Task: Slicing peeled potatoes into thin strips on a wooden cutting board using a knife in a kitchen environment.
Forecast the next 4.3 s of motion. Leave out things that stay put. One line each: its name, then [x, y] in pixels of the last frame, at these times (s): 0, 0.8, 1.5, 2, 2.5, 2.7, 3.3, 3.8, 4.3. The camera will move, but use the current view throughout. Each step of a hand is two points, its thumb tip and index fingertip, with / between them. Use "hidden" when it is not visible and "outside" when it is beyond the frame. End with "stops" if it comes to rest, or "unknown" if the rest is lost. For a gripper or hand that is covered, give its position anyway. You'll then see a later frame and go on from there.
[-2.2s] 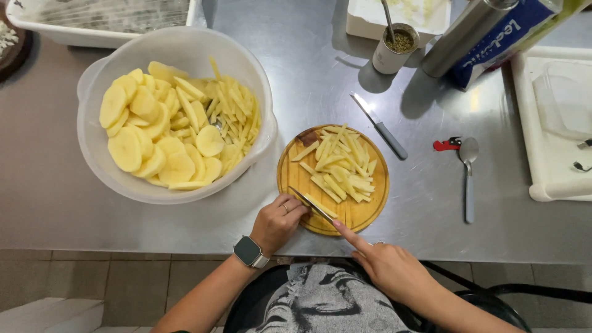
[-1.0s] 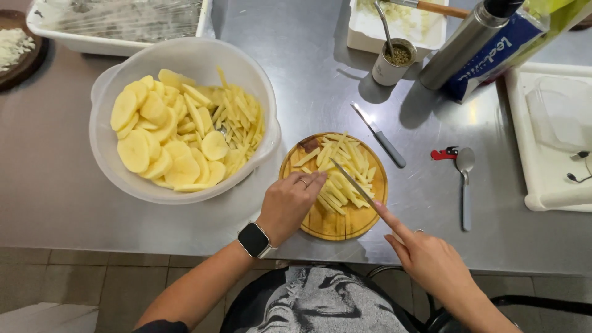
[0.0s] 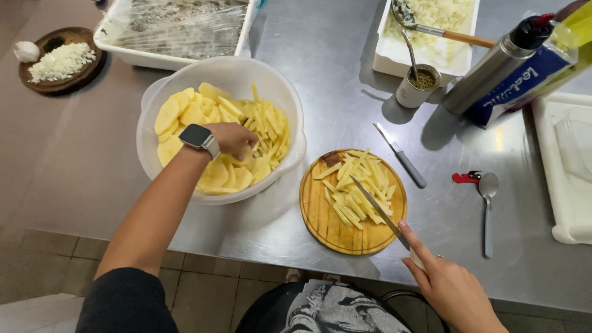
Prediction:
large kitchen knife: [390, 223] [371, 245] [356, 241] [340, 222] [344, 236] [337, 223] [338, 232] [322, 213] [339, 232]
round potato slice: hidden [336, 231] [328, 227] [329, 227] [331, 229] [328, 225] [330, 224] [326, 221] [331, 222]
left hand: [237, 157]/[243, 151] [334, 246]/[336, 219] [322, 240]/[340, 235] [318, 240]/[337, 237] [320, 236]/[334, 234] [320, 237]/[335, 234] [320, 237]/[329, 236] stops
right hand: [404, 266]/[402, 222] [389, 283]/[380, 245] [380, 284]/[365, 246] [362, 260]/[349, 225] [369, 279]/[356, 242] [360, 266]/[346, 229] [362, 275]/[349, 238] [343, 247]/[330, 213] [361, 274]/[348, 237]

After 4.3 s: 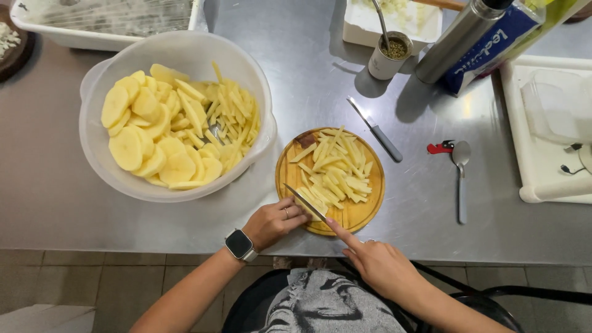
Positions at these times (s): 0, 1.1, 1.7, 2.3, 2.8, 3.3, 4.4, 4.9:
large kitchen knife: [319, 215] [311, 209] [316, 213] [314, 215] [337, 171] [357, 189] [356, 192] [350, 193]
round potato slice: hidden hidden hidden hidden hidden hidden [223, 143] [255, 158]
left hand: [301, 218]/[307, 216] [296, 209]/[305, 213] [305, 204]/[295, 205] [303, 208]/[310, 193] [303, 178]/[304, 149] [298, 199]/[298, 187] [221, 141]/[206, 137] [232, 86]/[212, 87]
right hand: [344, 254]/[328, 218] [343, 248]/[323, 211] [342, 253]/[327, 217] [351, 253]/[323, 222] [352, 211]/[342, 178] [370, 224]/[364, 185] [372, 230]/[368, 191] [366, 230]/[360, 191]

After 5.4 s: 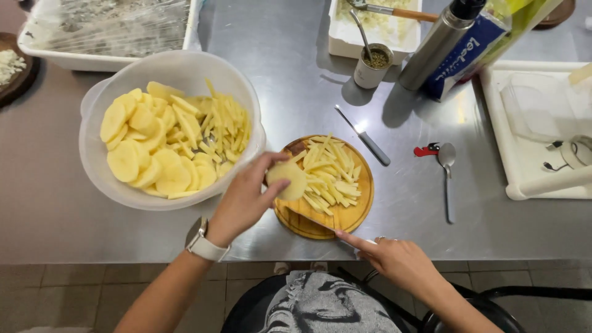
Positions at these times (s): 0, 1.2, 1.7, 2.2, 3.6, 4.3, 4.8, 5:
large kitchen knife: [324, 226] [329, 221] [327, 223] [321, 213] [321, 219] [310, 211] [305, 215] [295, 204]
round potato slice: [287, 179] [308, 222] [311, 217] [310, 215] [311, 211] stops
left hand: [287, 179]/[288, 162] [310, 238]/[312, 222] [317, 238]/[317, 222] [315, 235]/[313, 223] [308, 229]/[310, 221] [305, 227]/[308, 221] stops
right hand: [364, 256]/[340, 229] [355, 260]/[341, 225] [364, 258]/[339, 226] [351, 250]/[334, 219] [353, 254]/[334, 223] [339, 245]/[321, 213] [340, 246]/[316, 216] [322, 231]/[304, 202]

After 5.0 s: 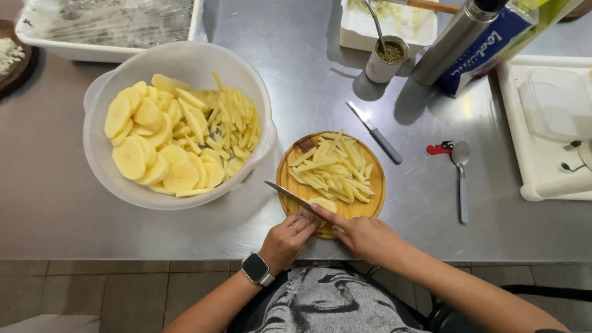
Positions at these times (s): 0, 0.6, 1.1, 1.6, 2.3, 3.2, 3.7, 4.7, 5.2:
large kitchen knife: [304, 204] [321, 223] [309, 203] [315, 220] [335, 192] [359, 184] [361, 188] [353, 208] [357, 212]
round potato slice: hidden hidden hidden hidden hidden hidden hidden [243, 135] [304, 209]
left hand: [309, 229]/[318, 222] [308, 229]/[313, 225] [310, 224]/[314, 220] [308, 220]/[310, 222] [302, 200]/[307, 196] [217, 125]/[210, 126] [200, 121]/[203, 122] [231, 125]/[250, 130] [305, 216]/[315, 194]
right hand: [332, 233]/[313, 203] [352, 257]/[332, 225] [337, 236]/[318, 203] [356, 252]/[327, 222] [359, 233]/[348, 198] [376, 227]/[372, 188] [378, 229]/[374, 190] [374, 250]/[366, 209] [383, 252]/[372, 217]

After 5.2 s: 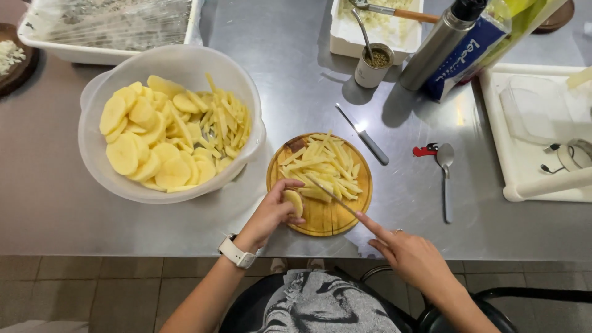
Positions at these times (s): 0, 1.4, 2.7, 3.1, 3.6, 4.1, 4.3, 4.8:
large kitchen knife: [345, 206] [321, 212] [303, 200] [305, 202] [290, 200] [300, 206] [298, 204] [297, 198]
round potato slice: [293, 203] [307, 204] [305, 203] [301, 204] [297, 199] stops
left hand: [294, 209]/[303, 188] [294, 213]/[302, 211] [297, 214]/[298, 214] [299, 216]/[294, 210] stops
right hand: [370, 246]/[359, 212] [347, 251]/[330, 215] [331, 237]/[314, 204] [329, 237]/[314, 204] [321, 233]/[300, 201] [324, 242]/[311, 208] [326, 243]/[311, 209] [320, 233]/[307, 200]

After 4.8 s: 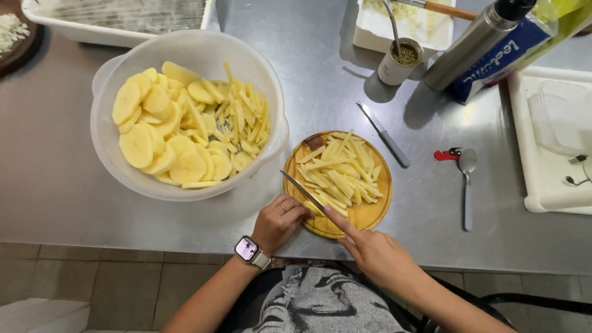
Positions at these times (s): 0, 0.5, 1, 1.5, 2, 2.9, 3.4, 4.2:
large kitchen knife: [317, 203] [311, 211] [322, 219] [360, 186] [368, 193] [355, 207] [343, 201] [351, 220]
oblong potato slice: [213, 90] [213, 90] [213, 90] [213, 90] [213, 90] [211, 78] [318, 151] [328, 220]
left hand: [310, 213]/[308, 213] [303, 208]/[299, 214] [303, 206]/[296, 214] [322, 188]/[313, 195] [327, 189]/[341, 191] [191, 62]/[188, 77] [303, 150]/[307, 145] [328, 242]/[333, 221]
right hand: [340, 242]/[327, 205] [342, 250]/[324, 216] [359, 259]/[335, 222] [373, 227]/[368, 191] [379, 231]/[378, 192] [380, 250]/[369, 214] [370, 238]/[355, 207] [375, 260]/[363, 221]

